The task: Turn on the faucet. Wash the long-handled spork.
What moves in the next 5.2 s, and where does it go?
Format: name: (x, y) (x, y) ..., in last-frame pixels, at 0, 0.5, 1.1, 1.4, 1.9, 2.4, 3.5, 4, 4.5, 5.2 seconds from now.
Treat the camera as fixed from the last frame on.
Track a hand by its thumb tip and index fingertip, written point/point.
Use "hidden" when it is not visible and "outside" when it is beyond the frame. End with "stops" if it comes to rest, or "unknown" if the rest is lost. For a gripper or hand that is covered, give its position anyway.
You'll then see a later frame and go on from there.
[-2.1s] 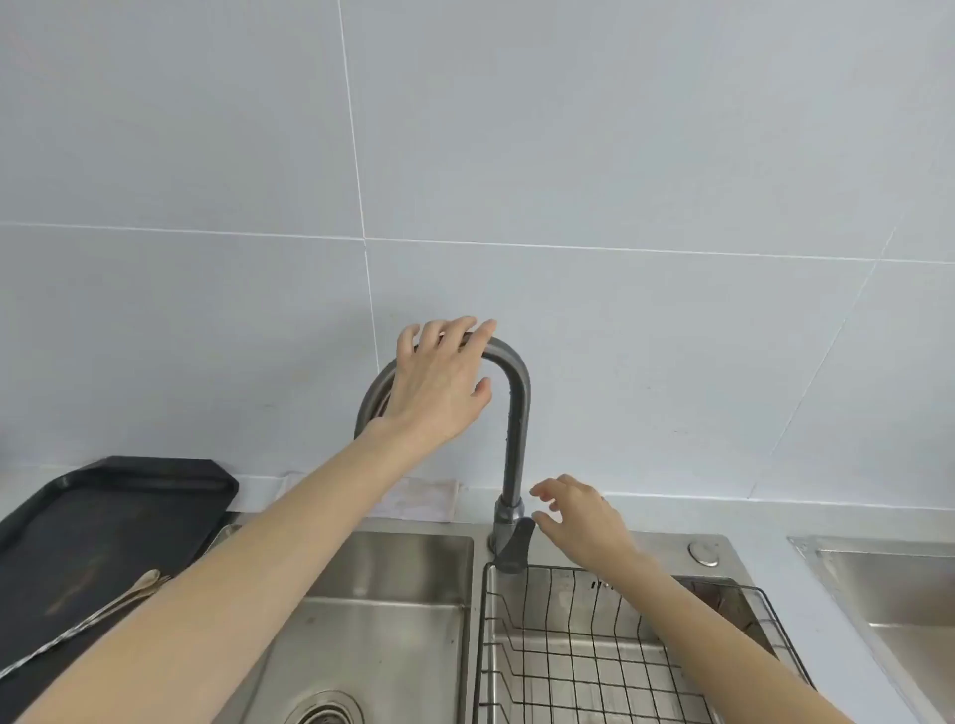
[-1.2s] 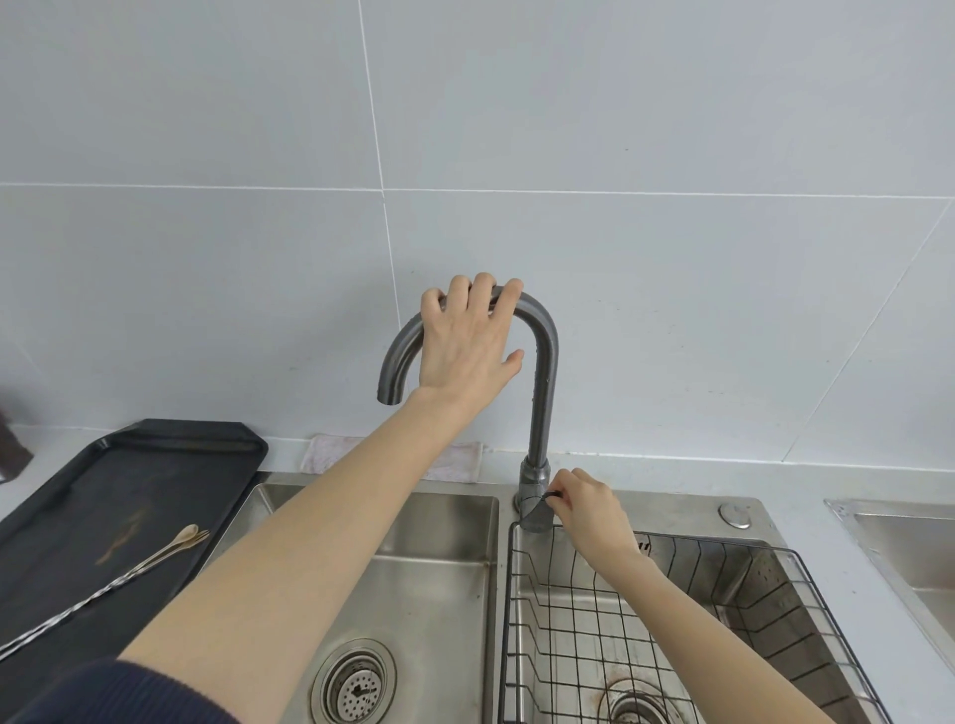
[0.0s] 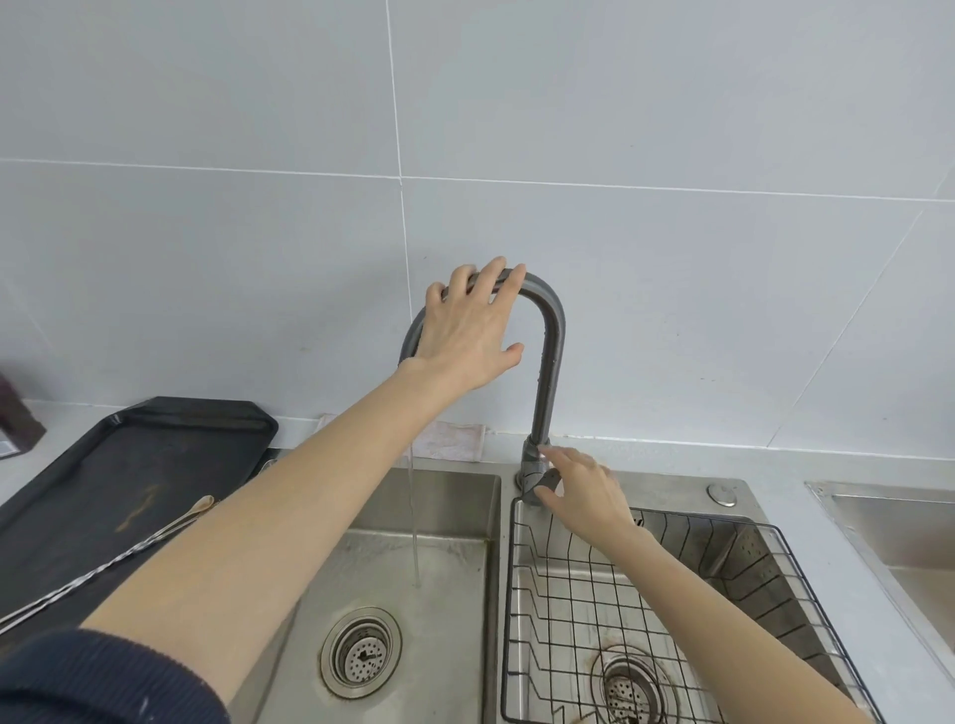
long-handled twisted metal spork: (98, 572) (98, 572) (98, 572) (98, 572) (98, 572) (139, 579) (186, 547) (292, 551) (367, 551) (391, 547)
left hand: (517, 336)/(513, 254) (404, 400)/(391, 318) (242, 487)/(251, 426) (182, 502)/(195, 454) (127, 551)/(139, 522) (112, 562)/(120, 550) (152, 518)/(166, 514) (265, 531)/(287, 524) (354, 526)/(370, 520) (380, 522)/(396, 516)
right hand: (536, 480)/(541, 435) (462, 526)/(487, 448) (335, 558)/(368, 494) (273, 556)/(301, 509) (186, 542)/(194, 524) (153, 543)/(158, 532) (163, 508)/(173, 500) (287, 502)/(283, 504) (368, 490)/(374, 487) (418, 439)/(409, 434)

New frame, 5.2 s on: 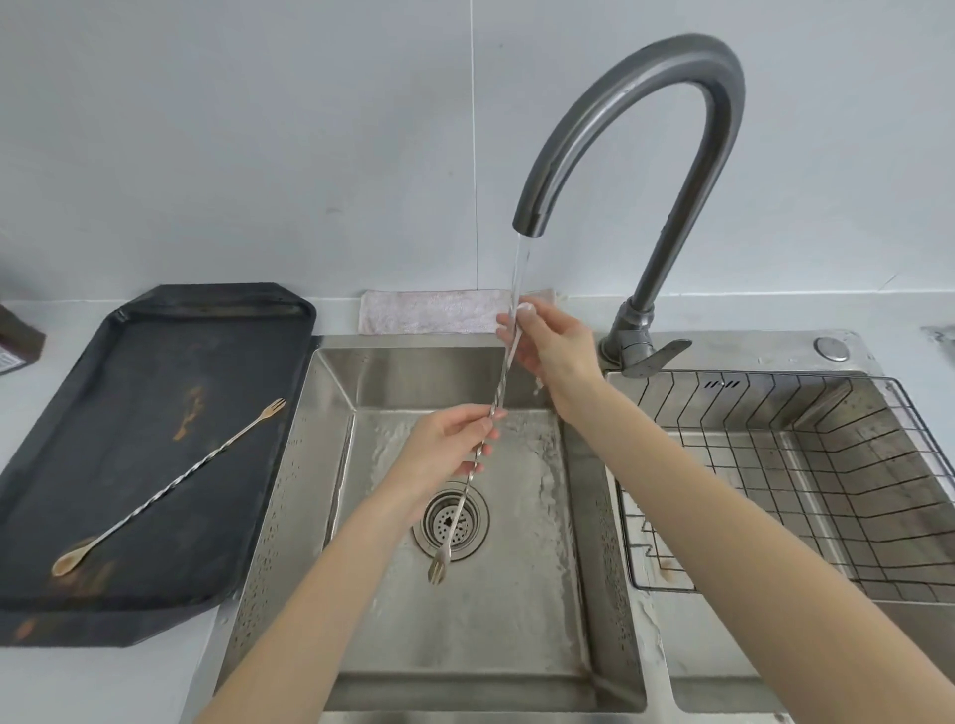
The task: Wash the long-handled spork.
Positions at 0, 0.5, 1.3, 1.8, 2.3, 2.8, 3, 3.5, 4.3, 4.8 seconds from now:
long-handled twisted metal spork: (485, 434) (479, 435) (484, 435) (504, 378) (518, 398) (525, 390) (524, 387) (520, 386) (509, 360) (506, 352)
left hand: (490, 417)/(509, 410) (480, 414)/(509, 402) (490, 415)/(507, 389) (499, 370)/(524, 365) (521, 323)/(535, 324) (538, 299)/(535, 311) (534, 292)/(531, 307) (528, 274)/(548, 298) (524, 300)/(536, 300) (496, 264)/(519, 283)
right hand: (515, 317)/(502, 312) (506, 319)/(515, 325) (507, 374)/(487, 361) (517, 413)/(510, 425) (526, 454)/(508, 464) (526, 449)/(522, 466) (526, 443)/(523, 460) (520, 442)/(519, 460) (502, 379)/(503, 401) (506, 395)/(503, 409)

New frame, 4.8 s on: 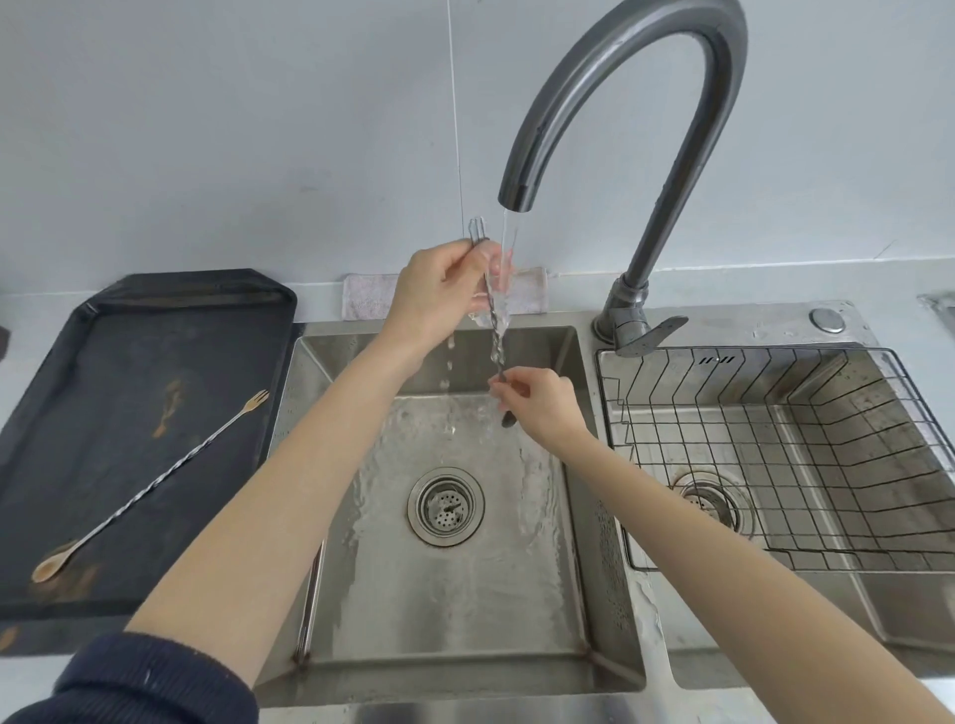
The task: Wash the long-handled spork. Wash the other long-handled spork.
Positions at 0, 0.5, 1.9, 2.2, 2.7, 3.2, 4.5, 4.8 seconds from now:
long-handled twisted metal spork: (495, 334) (461, 409) (458, 519) (459, 511) (464, 490) stops
long-handled twisted metal spork: (155, 482) (155, 482) (155, 482) (155, 482) (155, 482) (155, 482) (226, 441) (255, 422)
left hand: (482, 242)/(506, 262) (392, 348)/(398, 339) (374, 496)/(384, 496) (381, 487)/(372, 485) (344, 442)/(341, 414) (216, 436)/(219, 396) (193, 426)/(204, 421) (232, 401)/(246, 394)
right hand: (497, 380)/(495, 394) (523, 451)/(520, 452) (518, 492)/(513, 487) (511, 491)/(505, 475) (428, 468)/(427, 431) (286, 456)/(284, 423) (206, 416)/(213, 413) (237, 382)/(231, 388)

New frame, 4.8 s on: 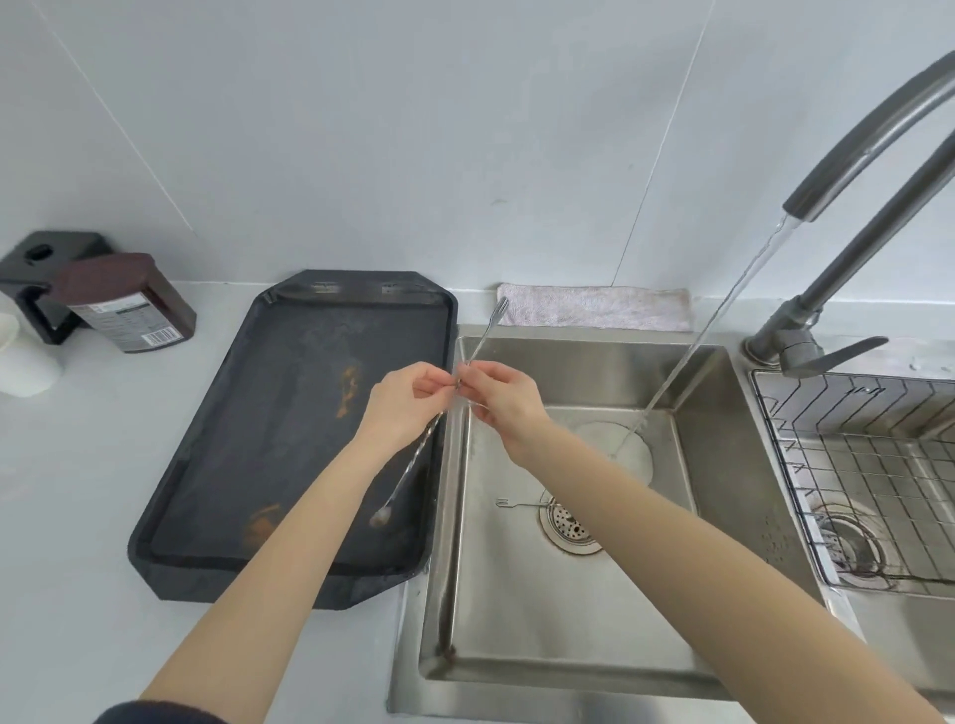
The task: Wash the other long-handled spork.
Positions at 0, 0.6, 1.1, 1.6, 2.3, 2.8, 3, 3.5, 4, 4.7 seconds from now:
long-handled twisted metal spork: (442, 409) (588, 404) (655, 422) (656, 418) (642, 422) (647, 424) (648, 411) (665, 376) (673, 401) (686, 396)
left hand: (456, 383)/(460, 379) (628, 396)/(620, 394) (700, 403)/(709, 407) (699, 405)/(704, 407) (690, 396)/(687, 396) (702, 395)/(696, 376) (703, 386)/(709, 380) (721, 365)/(724, 362) (746, 330)/(739, 338) (745, 297)/(751, 285)
right hand: (460, 366)/(460, 370) (615, 360)/(629, 373) (685, 361)/(700, 372) (723, 302)/(706, 309) (685, 345)/(675, 345) (703, 349)/(678, 336) (701, 371)/(670, 366) (692, 413)/(680, 427) (686, 451)/(685, 471) (689, 445)/(715, 467)

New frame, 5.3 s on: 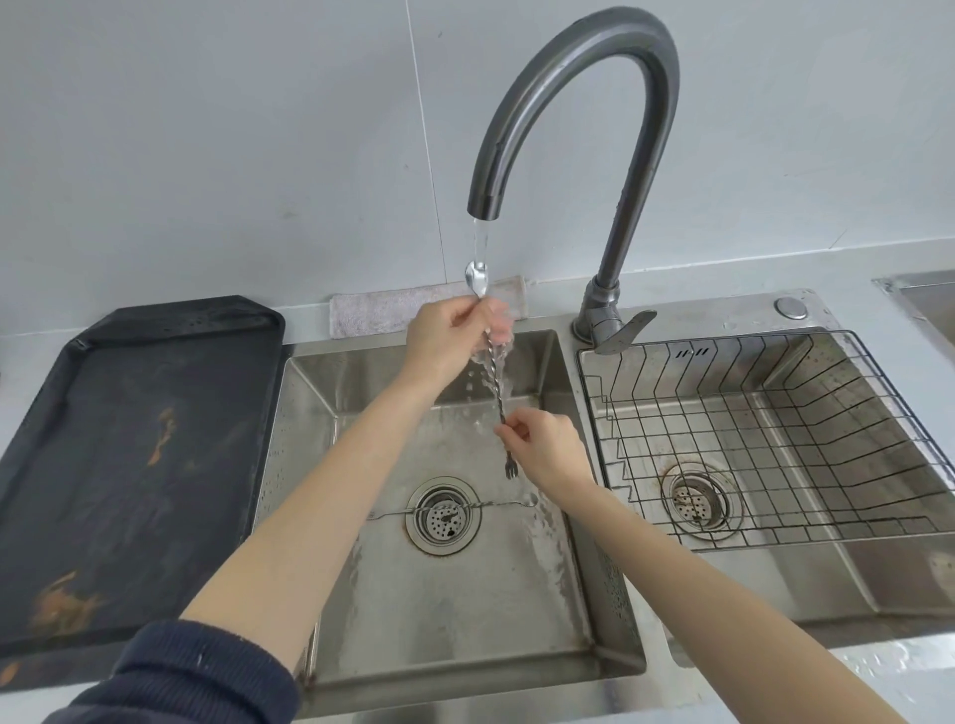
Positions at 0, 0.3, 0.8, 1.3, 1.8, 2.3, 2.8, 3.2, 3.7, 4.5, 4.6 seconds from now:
long-handled twisted metal spork: (495, 376) (494, 359) (483, 335) (469, 309) (439, 371) (438, 473) (447, 523) (450, 545) stops
left hand: (493, 297)/(507, 305) (504, 304)/(513, 309) (488, 291)/(502, 290) (467, 269)/(492, 278) (383, 333)/(412, 340) (383, 464)/(387, 463) (370, 523)/(374, 524) (366, 559)/(375, 558) (359, 549)/(364, 553) (390, 504)/(392, 494) (402, 491)/(404, 478)
right hand: (498, 421)/(503, 434) (492, 409)/(498, 418) (485, 376)/(493, 391) (474, 330)/(479, 353) (498, 390)/(494, 388) (498, 464)/(495, 465) (513, 508)/(507, 509) (514, 520)/(509, 522) (518, 527)/(509, 530) (514, 495)/(504, 462) (513, 484)/(505, 448)

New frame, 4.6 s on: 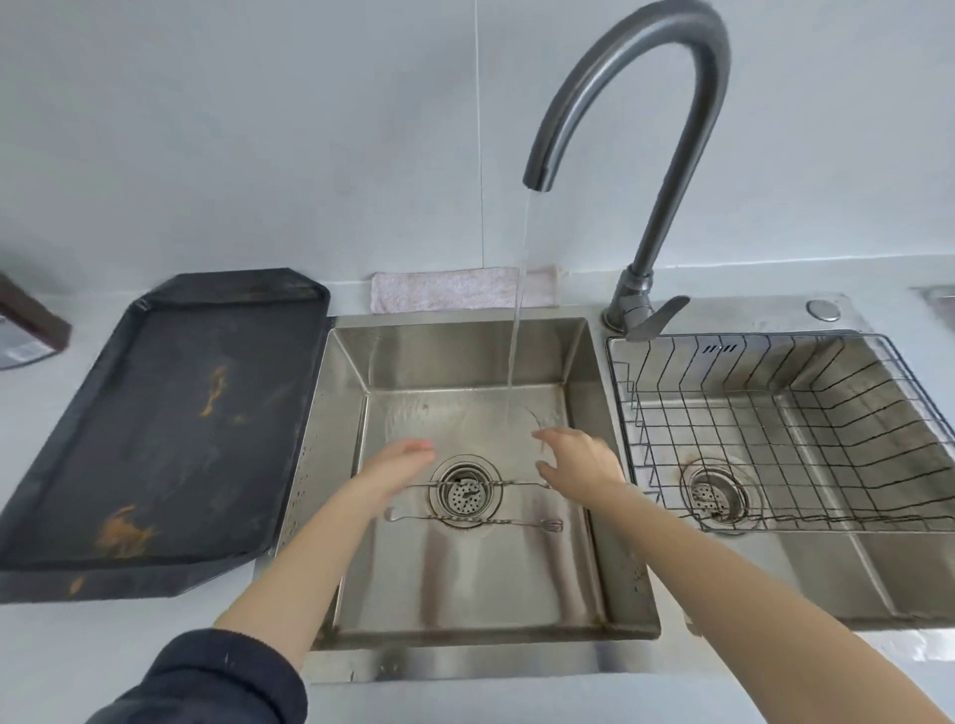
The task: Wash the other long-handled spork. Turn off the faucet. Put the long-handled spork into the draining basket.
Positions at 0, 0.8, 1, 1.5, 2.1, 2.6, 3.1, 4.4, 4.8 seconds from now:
left hand: (434, 455)/(434, 445) (647, 271)/(636, 250) (678, 214)/(656, 193) (710, 129)/(696, 121) (703, 137)/(696, 120) (643, 236)/(640, 222) (468, 409)/(471, 384) (448, 503)/(452, 490) (451, 510)/(454, 504)
right hand: (539, 457)/(532, 424) (691, 329)/(679, 312) (694, 310)/(690, 294) (676, 291)/(670, 298) (675, 278)/(665, 285) (646, 322)/(629, 290) (534, 431)/(522, 408) (508, 476)/(498, 474) (506, 477)/(496, 474)

